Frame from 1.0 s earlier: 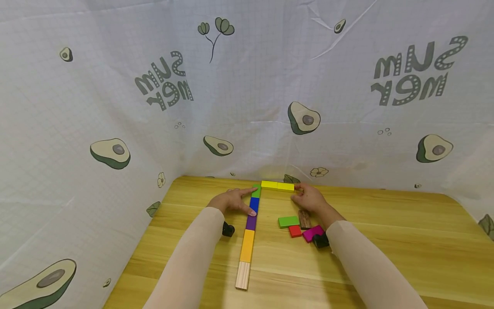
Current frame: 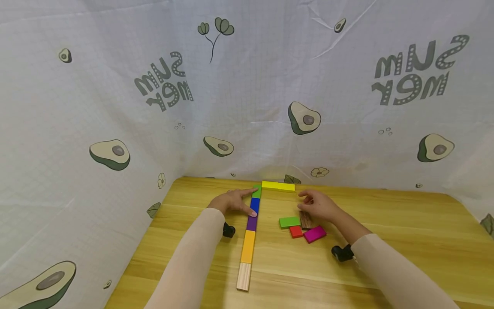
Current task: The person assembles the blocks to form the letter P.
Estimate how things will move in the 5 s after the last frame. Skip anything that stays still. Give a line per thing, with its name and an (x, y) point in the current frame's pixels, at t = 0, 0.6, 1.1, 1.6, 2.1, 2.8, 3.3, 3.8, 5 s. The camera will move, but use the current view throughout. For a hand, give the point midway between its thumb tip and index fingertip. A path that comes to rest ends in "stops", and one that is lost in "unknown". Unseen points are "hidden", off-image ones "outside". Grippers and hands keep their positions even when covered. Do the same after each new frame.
brown wooden block: (305, 221) (305, 219) (304, 219) (305, 216) (301, 205) (299, 199) stops
right hand: (308, 203) (317, 222) (316, 223) (315, 220) (312, 206) (311, 200) (310, 200) (311, 199) (306, 224)

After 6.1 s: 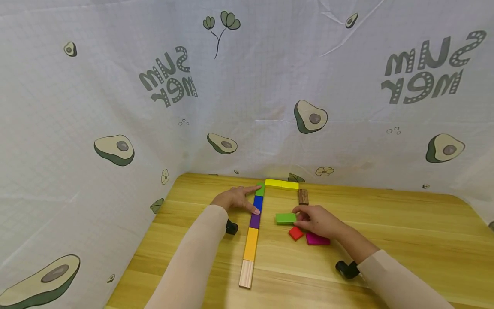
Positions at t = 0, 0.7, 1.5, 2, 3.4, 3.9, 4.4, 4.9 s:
light green rectangular block: (286, 219) (274, 215) stops
small red block: (296, 233) (296, 233) (296, 233) (296, 233) (294, 235) (290, 227) (288, 216) (285, 216)
right hand: (302, 222) (290, 219) (286, 218) (287, 218) (307, 239) (304, 232) (300, 221) (298, 220)

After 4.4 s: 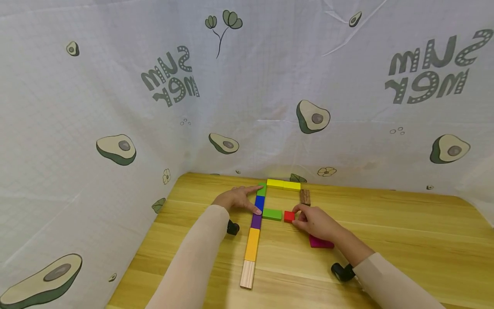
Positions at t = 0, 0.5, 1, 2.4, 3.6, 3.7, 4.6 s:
magenta block: (320, 243) (320, 243) (320, 243) (317, 243) (316, 237) (313, 233) (303, 214)
right hand: (302, 221) (300, 221) (299, 221) (331, 243) (329, 245) (327, 242) (316, 222)

